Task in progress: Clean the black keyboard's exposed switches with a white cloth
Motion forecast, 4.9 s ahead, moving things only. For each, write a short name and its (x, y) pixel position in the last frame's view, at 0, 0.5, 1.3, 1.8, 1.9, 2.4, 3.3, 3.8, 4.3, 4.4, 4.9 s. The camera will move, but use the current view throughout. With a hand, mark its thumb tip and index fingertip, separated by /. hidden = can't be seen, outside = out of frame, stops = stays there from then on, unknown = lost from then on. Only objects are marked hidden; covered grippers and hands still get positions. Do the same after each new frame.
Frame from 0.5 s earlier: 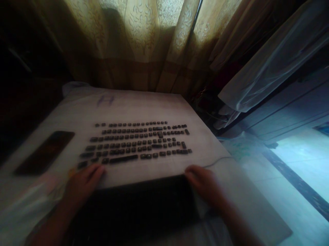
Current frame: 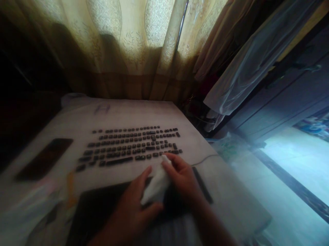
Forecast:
white cloth: (157, 184) (144, 197) (162, 192) (169, 190) (169, 196) (160, 219) (139, 211) (141, 222) (140, 218) (141, 216) (144, 210)
left hand: (154, 198)/(148, 170) (146, 192)/(145, 180) (170, 210)/(165, 209) (165, 212)/(167, 208) (159, 208)/(160, 195) (150, 218)/(150, 219) (133, 212)/(135, 210) (124, 222)/(132, 226) (135, 218)/(142, 209) (141, 217)/(147, 217) (137, 216)/(144, 209)
right hand: (161, 163)/(159, 157) (161, 178)/(156, 170) (167, 177)/(161, 180) (170, 188)/(167, 184) (169, 193)/(166, 188) (156, 221)/(152, 215) (151, 211)/(147, 211) (144, 227)/(139, 219) (146, 218)/(139, 218) (146, 216)/(139, 218) (147, 210)/(144, 215)

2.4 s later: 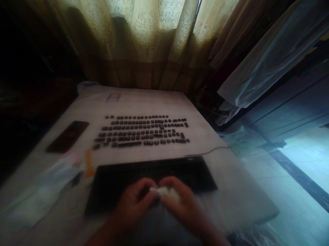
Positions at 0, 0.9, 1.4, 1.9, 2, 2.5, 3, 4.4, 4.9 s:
white cloth: (166, 193) (147, 184) (148, 192) (148, 190) (148, 188) (151, 184) (150, 180) (152, 190) (150, 184)
left hand: (156, 190)/(156, 192) (142, 184)/(143, 184) (134, 191)/(140, 195) (144, 188)/(150, 183) (149, 188)/(154, 190) (145, 187)/(151, 184) (148, 184)/(152, 183) (148, 186)/(149, 186) (142, 176)/(142, 179)
right hand: (162, 194)/(159, 188) (158, 184)/(154, 184) (151, 197)/(146, 191) (153, 189)/(146, 190) (153, 188)/(147, 190) (154, 184)/(151, 188) (154, 181)/(149, 181) (148, 181)/(151, 195) (145, 190)/(143, 177)

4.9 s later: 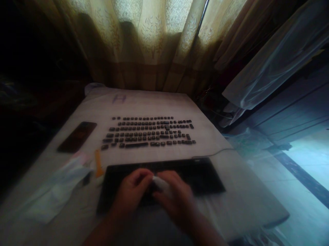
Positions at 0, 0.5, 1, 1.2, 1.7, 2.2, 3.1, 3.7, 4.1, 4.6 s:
white cloth: (162, 184) (171, 183) (159, 182) (165, 184) (178, 174) (192, 164) (178, 164) (162, 179) (162, 172) (168, 181)
left hand: (153, 176)/(153, 179) (157, 184)/(160, 183) (158, 181)/(159, 186) (160, 182)/(161, 185) (159, 174)/(165, 170) (149, 171)/(149, 162) (161, 171)/(162, 159) (144, 161)/(142, 164) (152, 166)/(150, 166) (163, 185)/(168, 177)
right hand: (156, 190)/(154, 177) (161, 180)/(163, 187) (163, 187)/(157, 185) (166, 184)/(162, 186) (173, 172)/(173, 178) (192, 163)/(189, 165) (177, 166)/(173, 159) (171, 192)/(162, 179) (164, 178)/(157, 176) (168, 183)/(160, 183)

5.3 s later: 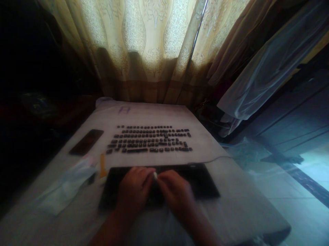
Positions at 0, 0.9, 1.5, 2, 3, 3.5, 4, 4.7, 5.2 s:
white cloth: (155, 176) (154, 175) (169, 204) (164, 198) (164, 182) (163, 181) (164, 183) (171, 171) (174, 182)
left hand: (152, 174)/(156, 172) (155, 173)/(153, 172) (157, 188)/(160, 186) (153, 179)/(154, 178) (157, 178)/(157, 179) (160, 177)/(159, 179) (161, 179)/(159, 181) (164, 175)/(159, 178) (167, 180)/(170, 182)
right hand: (160, 180)/(156, 182) (157, 178)/(152, 175) (155, 181)/(158, 194) (161, 180)/(157, 181) (157, 186)/(159, 183) (164, 173)/(163, 181) (163, 175)/(162, 179) (168, 182)/(158, 176) (172, 179)/(172, 185)

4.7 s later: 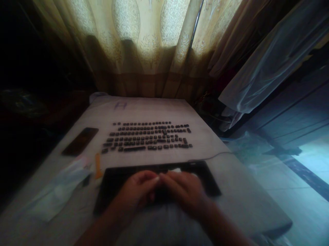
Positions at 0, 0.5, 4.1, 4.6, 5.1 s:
white cloth: (170, 174) (173, 185) (186, 185) (186, 184) (170, 167)
left hand: (162, 180)/(157, 181) (165, 183)/(168, 185) unknown
right hand: (166, 186)/(155, 180) (170, 181)/(170, 187) (183, 164)/(181, 168) (182, 164)/(180, 167) (172, 150)/(170, 154)

